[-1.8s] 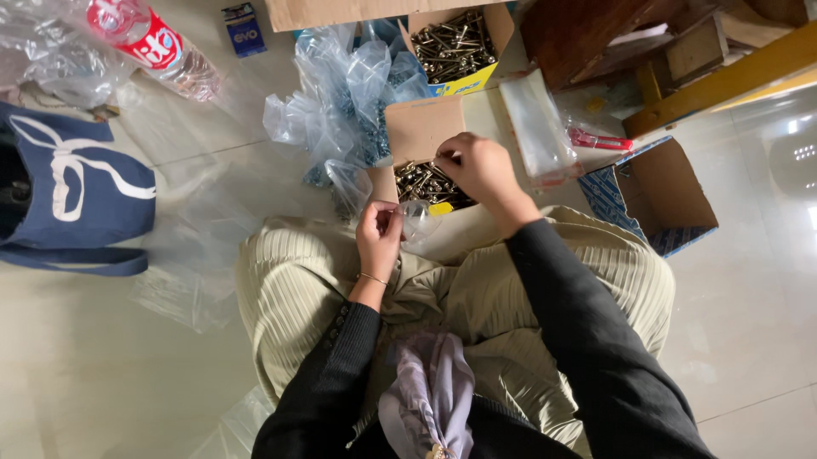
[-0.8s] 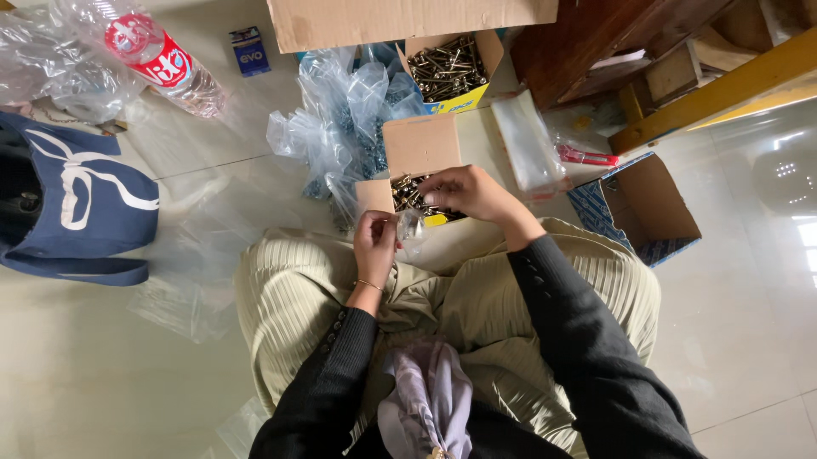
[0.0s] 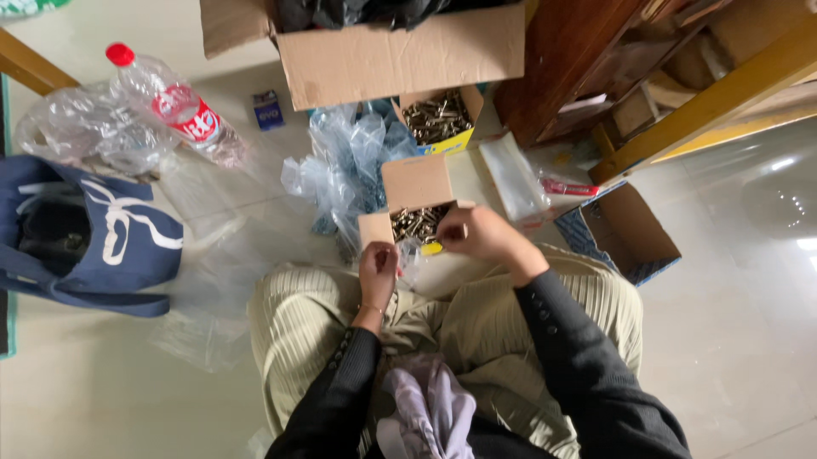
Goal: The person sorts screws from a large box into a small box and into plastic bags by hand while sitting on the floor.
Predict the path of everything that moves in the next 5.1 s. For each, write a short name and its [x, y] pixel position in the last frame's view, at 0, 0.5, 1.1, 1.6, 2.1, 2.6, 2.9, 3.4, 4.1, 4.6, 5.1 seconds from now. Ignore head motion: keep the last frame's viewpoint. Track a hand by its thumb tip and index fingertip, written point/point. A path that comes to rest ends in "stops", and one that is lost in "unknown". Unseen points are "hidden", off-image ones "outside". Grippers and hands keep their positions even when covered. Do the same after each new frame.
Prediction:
small clear plastic bag of screws: [408, 261] [408, 264] [409, 262] [408, 262] [411, 265] [411, 267] [413, 276] [419, 307] [409, 266] stops
left hand: [394, 250]/[394, 251] [395, 252]/[394, 254] [397, 252]/[395, 253] [393, 252]/[392, 253] [397, 258]/[395, 257] [397, 256]/[396, 255] [398, 265]/[396, 263] [407, 299]/[408, 299] [396, 263]/[394, 263] stops
right hand: [443, 245]/[436, 231] [407, 217]/[393, 201] [399, 225]/[400, 216] [436, 230]/[434, 226] [443, 226]/[440, 204] [449, 228]/[440, 220] [448, 232]/[453, 217] [429, 320]/[426, 306] [396, 240]/[395, 231] [397, 251]/[399, 237] [411, 232]/[405, 215]

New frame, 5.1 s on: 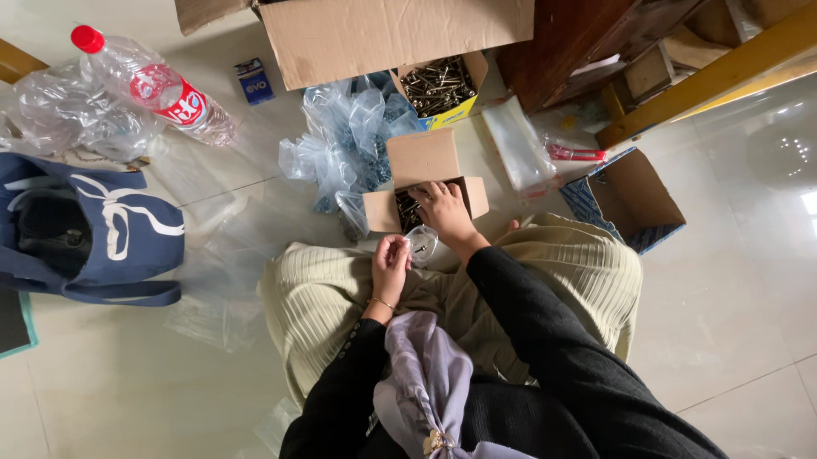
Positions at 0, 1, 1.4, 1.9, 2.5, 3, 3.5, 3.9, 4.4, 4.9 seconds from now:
right hand: [419, 211]/[412, 194] [441, 191]/[446, 184] [440, 202]/[434, 192] [438, 212]/[432, 202] [437, 208]/[434, 210] [443, 204]/[443, 189] [453, 211]/[449, 203] [448, 191]/[446, 179] [448, 196]/[439, 191] [426, 230]/[426, 218]

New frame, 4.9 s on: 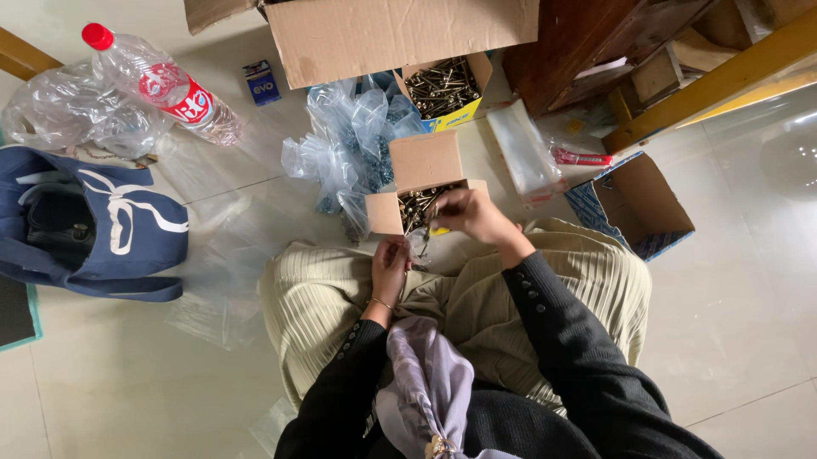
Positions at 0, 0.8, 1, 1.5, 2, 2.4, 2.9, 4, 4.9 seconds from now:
right hand: [425, 230]/[425, 218] [440, 217]/[438, 204] [438, 216]/[434, 208] [440, 207]/[441, 206] [433, 204]/[432, 197] [444, 202]/[444, 203] [440, 204]/[441, 198] [424, 224]/[426, 212] [441, 193]/[442, 183]

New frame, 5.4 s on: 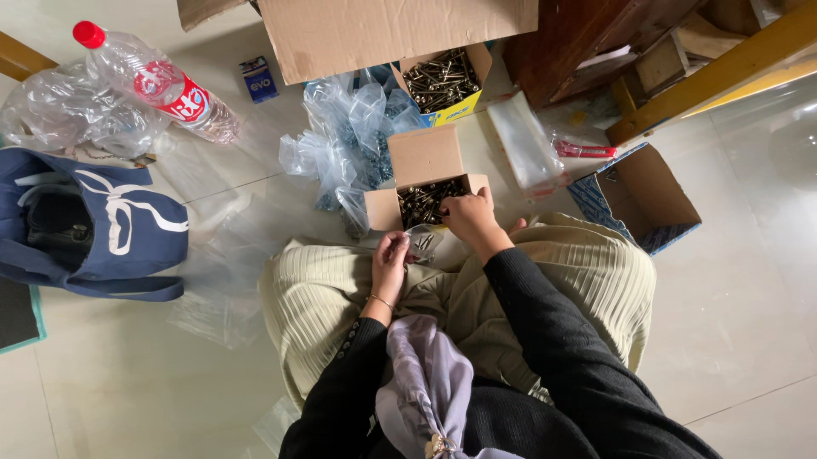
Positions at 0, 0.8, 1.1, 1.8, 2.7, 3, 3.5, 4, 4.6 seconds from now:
right hand: [443, 219]/[446, 213] [438, 223]/[439, 218] [434, 220]/[426, 207] [433, 205]/[429, 195] [423, 226]/[419, 218] [428, 200]/[425, 192] [431, 188]/[432, 177] [438, 216]/[438, 214] [449, 201]/[446, 193]

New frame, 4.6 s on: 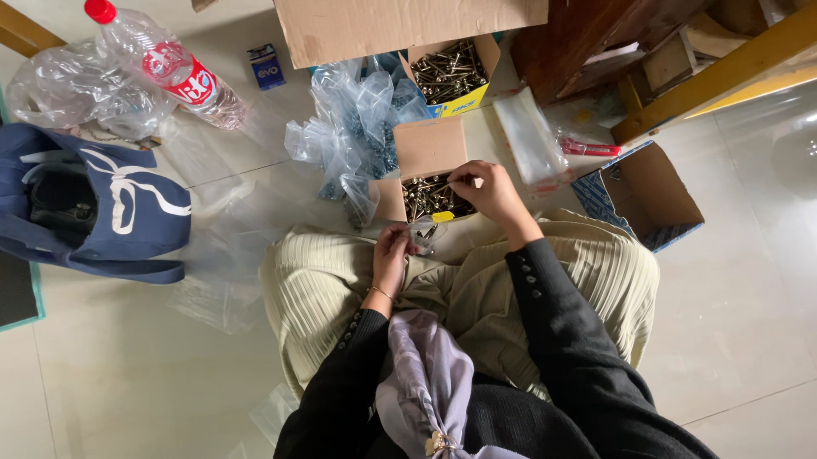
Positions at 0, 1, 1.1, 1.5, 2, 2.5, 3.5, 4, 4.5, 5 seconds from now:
small clear plastic bag of screws: [421, 236] [339, 198] [343, 196] [344, 185] [365, 183] [355, 172] stops
small clear plastic bag: hidden hidden hidden hidden hidden hidden [397, 212] [395, 222] [459, 224] [451, 226]
small open cardboard box of screws: [434, 190] [434, 190] [434, 190] [434, 190] [434, 190] [434, 190] [434, 190] [434, 190] [435, 185] [449, 212]
left hand: [407, 232]/[409, 229] [316, 189]/[317, 184] [315, 180]/[315, 179] [311, 166]/[316, 168] [352, 182]/[354, 179] [274, 157]/[253, 134] [413, 218]/[396, 186] [371, 211]/[372, 206] [443, 240]/[441, 231] [428, 227]/[431, 221]
right hand: [453, 189]/[450, 181] [451, 181]/[446, 171] [454, 180]/[450, 170] [450, 175]/[446, 164] [430, 171]/[432, 165] [427, 165]/[428, 140] [419, 220]/[414, 197] [440, 212]/[433, 213] [462, 199]/[483, 201] [472, 208]/[472, 206]

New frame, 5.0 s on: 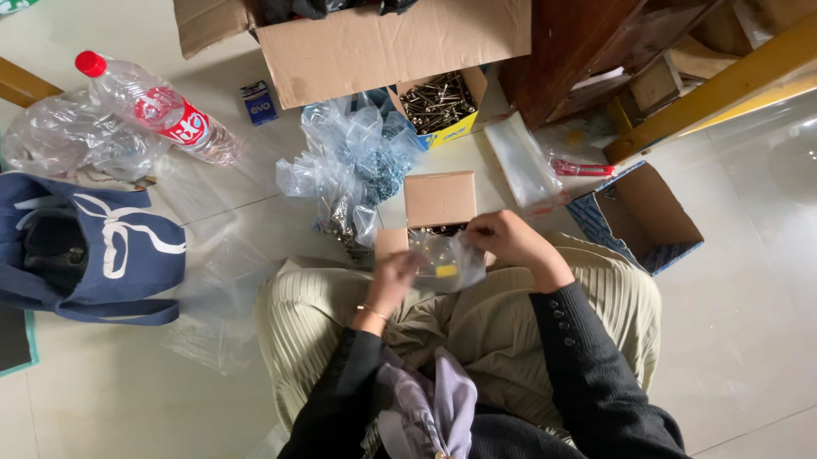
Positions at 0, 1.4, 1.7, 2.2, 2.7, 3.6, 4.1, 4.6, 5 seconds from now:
small clear plastic bag: [446, 260] [438, 220] [434, 244] [412, 256] [407, 255] [443, 332] [439, 299] [454, 296] [450, 287]
brass-colored screw: hidden hidden hidden hidden hidden hidden [466, 269] [457, 286] [462, 278]
left hand: [423, 260]/[426, 253] [348, 207]/[334, 191] [397, 234]/[393, 230] [396, 255]/[392, 256] [392, 256]/[397, 254] [429, 333]/[442, 306] [424, 303]/[423, 281] [439, 280]/[446, 268] [433, 272]/[439, 266]
right hand: [466, 242]/[466, 240] [459, 212]/[462, 222] [447, 232]/[460, 237] [433, 252]/[451, 254] [426, 253]/[429, 237] [448, 243]/[448, 245] [473, 263]/[473, 250] [455, 284]/[459, 275] [467, 286]/[467, 275]

